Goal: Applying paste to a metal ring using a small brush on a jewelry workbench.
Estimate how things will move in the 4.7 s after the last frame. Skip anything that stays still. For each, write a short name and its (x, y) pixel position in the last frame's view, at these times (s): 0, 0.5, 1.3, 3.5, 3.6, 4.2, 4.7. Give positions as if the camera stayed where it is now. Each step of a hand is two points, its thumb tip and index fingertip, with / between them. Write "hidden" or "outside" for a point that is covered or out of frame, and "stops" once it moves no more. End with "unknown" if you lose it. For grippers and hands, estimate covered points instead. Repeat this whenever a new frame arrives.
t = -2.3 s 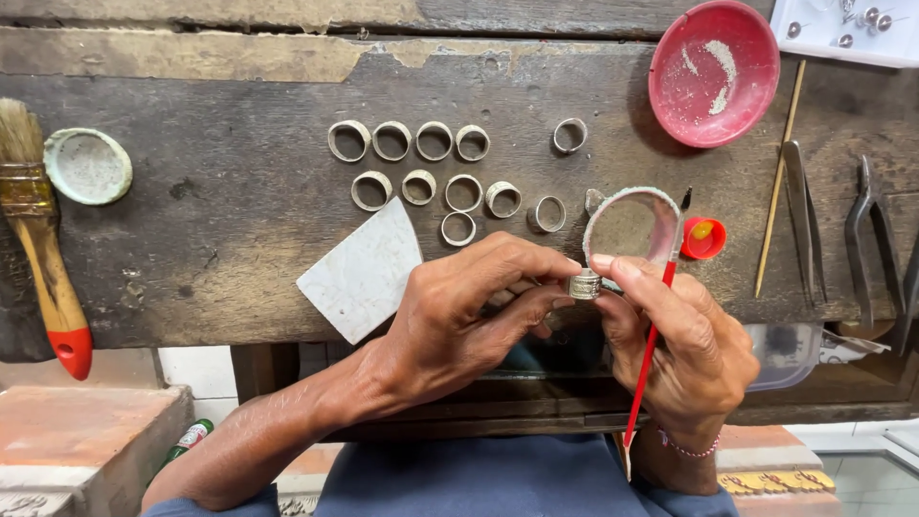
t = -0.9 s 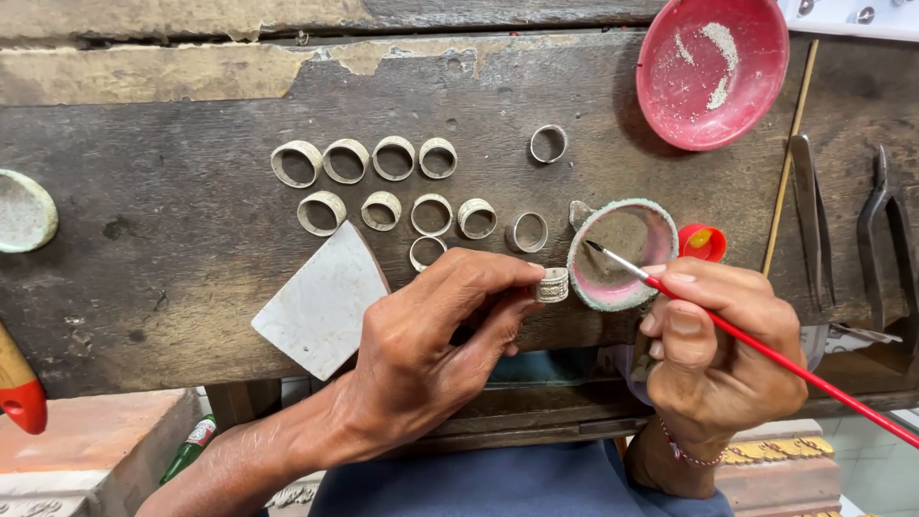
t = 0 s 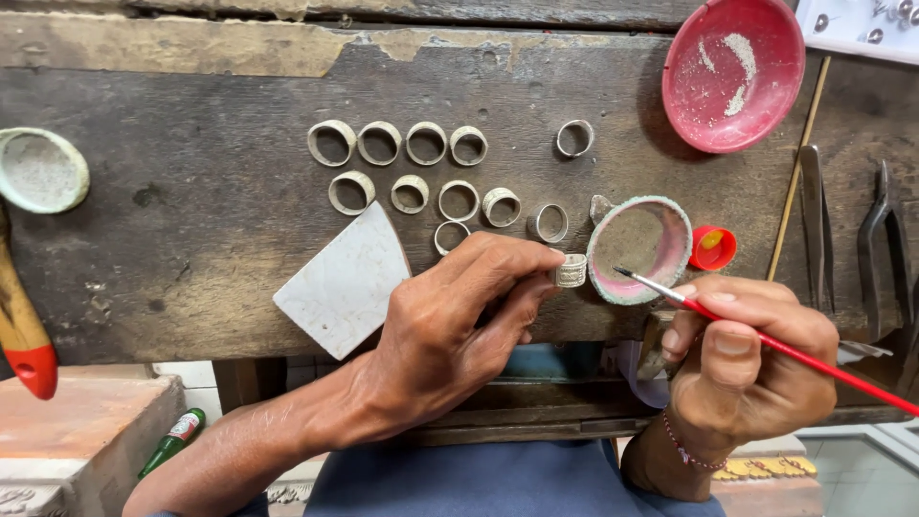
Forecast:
thin red paintbrush: (768, 342) (755, 390) (751, 384) hidden hidden (769, 368) (769, 359)
right hand: (734, 323)/(726, 308) (693, 347)/(692, 334) (685, 341)/(682, 329) unknown

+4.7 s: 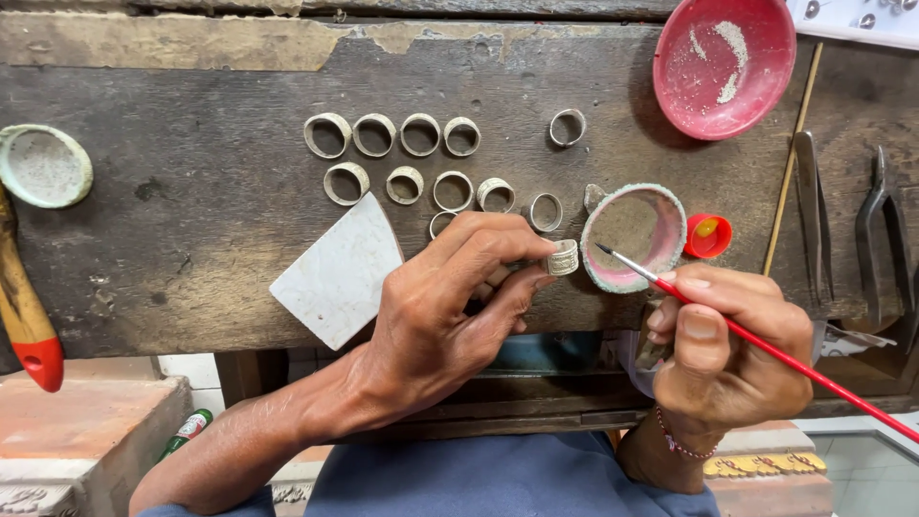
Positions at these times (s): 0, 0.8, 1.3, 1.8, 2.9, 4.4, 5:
thin red paintbrush: (758, 342) (748, 326) (751, 331) (741, 366) (738, 363) (730, 358) (731, 360)
right hand: (702, 304)/(704, 294) (691, 285)/(691, 275) (714, 308)/(712, 298) (689, 332)/(692, 318) (678, 327)/(681, 315) (680, 323)/(683, 317) (686, 332)/(688, 321)

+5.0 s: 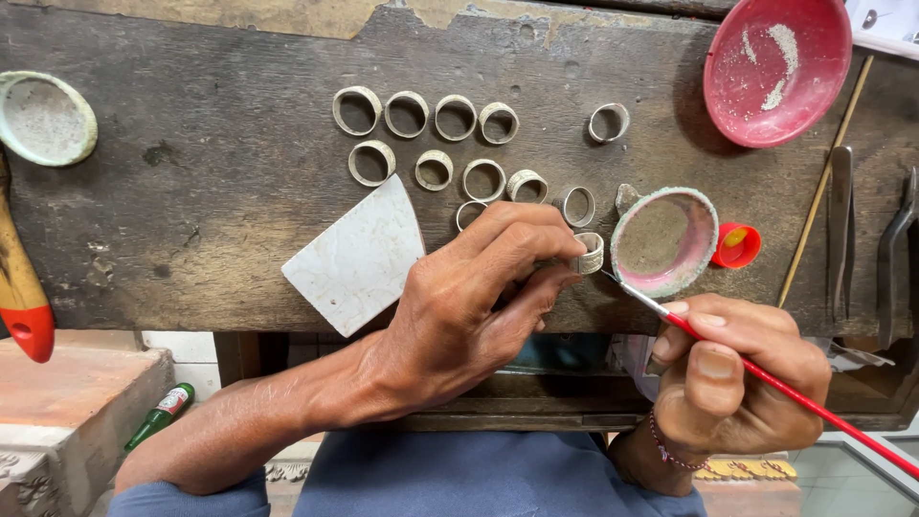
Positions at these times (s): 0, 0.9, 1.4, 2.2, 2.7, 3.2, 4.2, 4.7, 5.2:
thin red paintbrush: (760, 373) (759, 378) (777, 362) (790, 349) (789, 337) (786, 335) (755, 376) stops
right hand: (716, 342)/(715, 330) (709, 343)/(707, 327) (740, 326)/(737, 319) (742, 308)/(735, 300) (736, 292)/(728, 280) (733, 289)/(726, 277) (704, 334)/(703, 323) stops

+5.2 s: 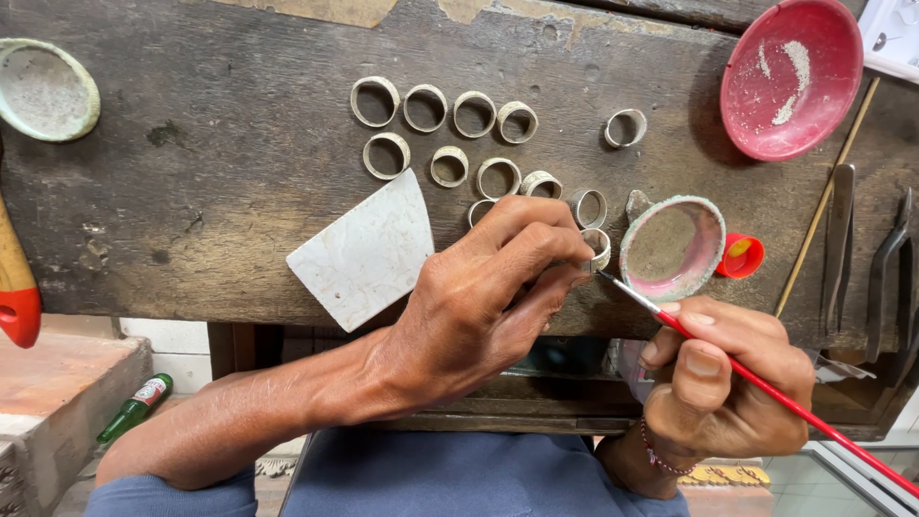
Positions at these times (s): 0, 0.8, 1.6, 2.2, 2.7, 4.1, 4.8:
patterned silver ring: (595, 250) (596, 249) (598, 251) (598, 253) (607, 255) (607, 265) (610, 263)
thin red paintbrush: (758, 383) (762, 384) (761, 388) (761, 387) (781, 398) (781, 393) (808, 367)
left hand: (572, 260)/(583, 260) (573, 261)/(585, 260) (581, 270)/(585, 256) (583, 271)/(586, 255) (585, 275)/(589, 258) stops
right hand: (710, 335)/(705, 327) (719, 343)/(714, 330) (715, 347)/(708, 335) (715, 346)/(709, 332) (726, 350)/(722, 336) (717, 342)/(711, 330) (747, 310)/(742, 300)

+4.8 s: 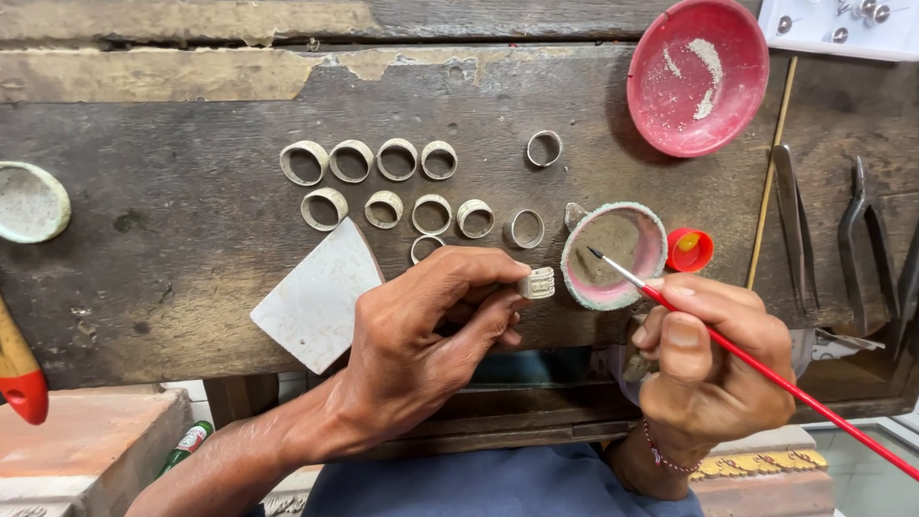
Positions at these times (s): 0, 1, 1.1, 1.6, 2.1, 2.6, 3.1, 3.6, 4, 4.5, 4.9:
thin red paintbrush: (751, 360) (741, 356) (741, 359) (731, 380) (741, 339) (735, 335) (736, 339) (721, 385) (715, 386) stops
right hand: (685, 310)/(685, 299) (692, 324)/(690, 311) (703, 339)/(698, 322) (679, 342)/(681, 330) (685, 295)/(679, 284) (680, 293)/(676, 284) (704, 322)/(695, 309) (678, 359)/(680, 343) (667, 357)/(667, 342) stops

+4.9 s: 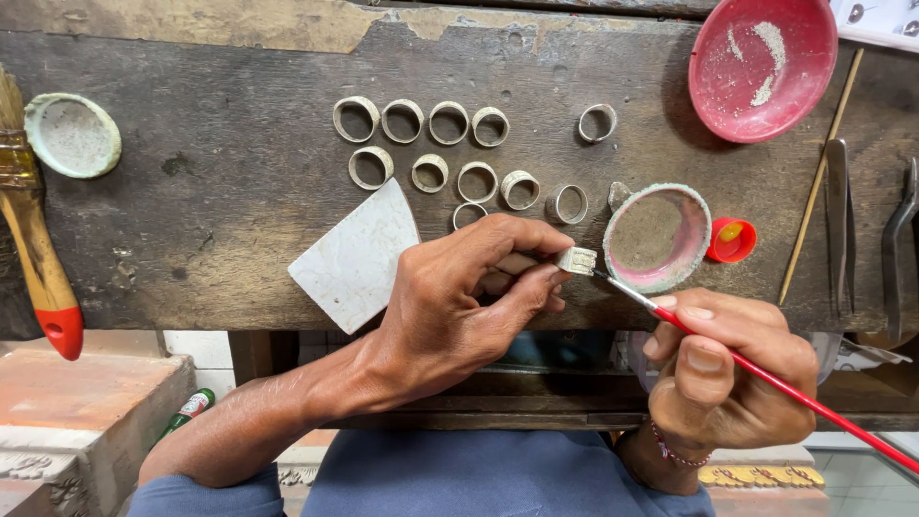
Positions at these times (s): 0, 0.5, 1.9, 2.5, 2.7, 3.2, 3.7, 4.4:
right hand: (704, 338)/(704, 322) (710, 338)/(709, 324) (712, 334)/(712, 319) (708, 332)/(708, 317) (709, 331)/(710, 317) (726, 337)/(722, 325) (709, 337)/(711, 322) (713, 337)/(715, 321)

